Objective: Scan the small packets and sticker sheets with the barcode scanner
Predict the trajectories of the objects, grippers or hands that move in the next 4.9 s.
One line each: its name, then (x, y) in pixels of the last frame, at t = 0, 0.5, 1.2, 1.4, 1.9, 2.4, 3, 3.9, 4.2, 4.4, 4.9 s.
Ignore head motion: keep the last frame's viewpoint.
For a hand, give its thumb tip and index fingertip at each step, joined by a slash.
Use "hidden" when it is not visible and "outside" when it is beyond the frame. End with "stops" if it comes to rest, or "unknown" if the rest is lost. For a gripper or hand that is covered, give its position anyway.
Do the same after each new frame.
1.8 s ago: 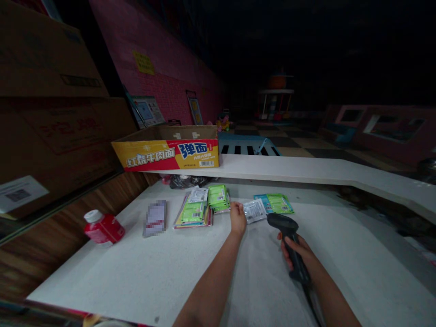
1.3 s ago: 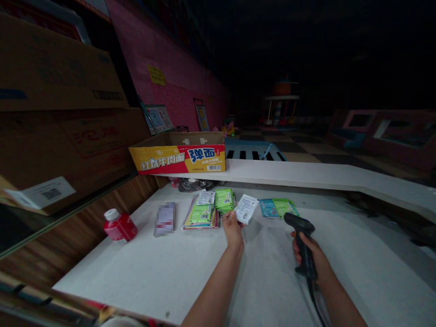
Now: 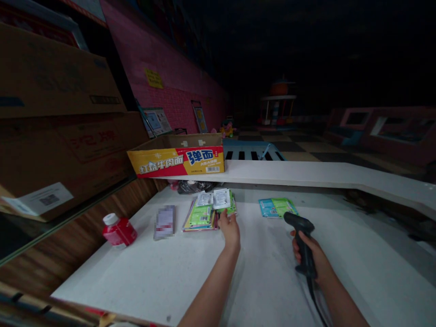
black barcode scanner: (303, 240) (314, 235) (314, 234) (313, 234) (293, 241) (296, 242) (301, 239) stops
small green packet: (282, 206) (282, 206) (281, 201) (277, 202) (253, 206) (251, 206) (254, 210) (203, 202) stops
right hand: (297, 230)/(292, 234) (310, 225)/(306, 229) (311, 223)/(305, 227) (309, 224)/(304, 228) (286, 236)/(283, 237) (287, 237)/(286, 239) (296, 231)/(291, 233) stops

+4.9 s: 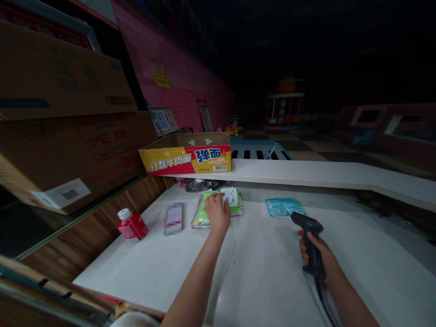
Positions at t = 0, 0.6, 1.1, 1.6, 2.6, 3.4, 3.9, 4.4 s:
small blue packet: (275, 207) (275, 207) (279, 202) (261, 203) (264, 205) (242, 199) (229, 196) (229, 194)
left hand: (225, 200)/(225, 195) (276, 209)/(271, 207) (275, 209)/(267, 205) (259, 211)/(257, 211) (260, 212)/(257, 214) unknown
right hand: (304, 232)/(299, 234) (312, 225)/(306, 228) (311, 224)/(306, 228) (304, 228)/(299, 229) (299, 233)/(296, 235) stops

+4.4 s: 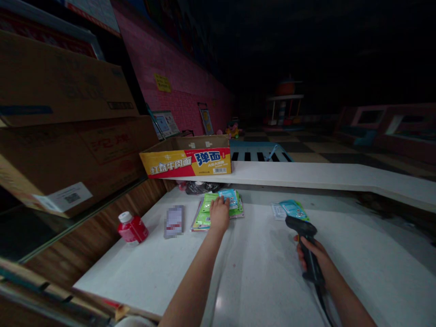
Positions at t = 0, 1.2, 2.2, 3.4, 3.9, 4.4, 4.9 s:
black barcode scanner: (307, 243) (323, 238) (322, 238) (307, 242) (313, 243) stops
small blue packet: (292, 209) (291, 206) (273, 204) (265, 206) (229, 196) (211, 201) (211, 199)
left hand: (226, 208)/(229, 199) (294, 219)/(294, 210) (274, 210)/(264, 211) (260, 211)/(260, 211) (222, 201)/(223, 202) (205, 204)/(203, 207) (212, 202)/(209, 200)
right hand: (298, 236)/(295, 238) (320, 226)/(314, 231) (319, 226)/(312, 231) (303, 234)/(298, 237) stops

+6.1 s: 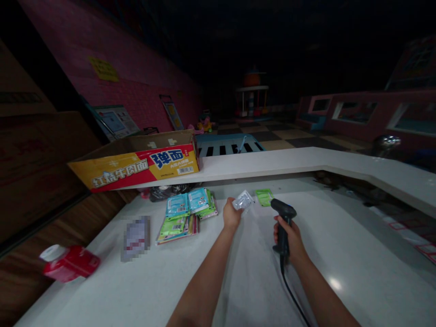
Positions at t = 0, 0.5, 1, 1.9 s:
black barcode scanner: (283, 224) (274, 234) (274, 236) (282, 228)
small white packet: (243, 201) (236, 203) (236, 203) (210, 205)
left hand: (241, 210)/(236, 201) (229, 209)/(228, 201) (229, 209)/(228, 201) (208, 213)/(202, 214)
right hand: (277, 217)/(277, 220) (265, 231)/(265, 230) (266, 233)/(265, 233) (279, 220)/(273, 224)

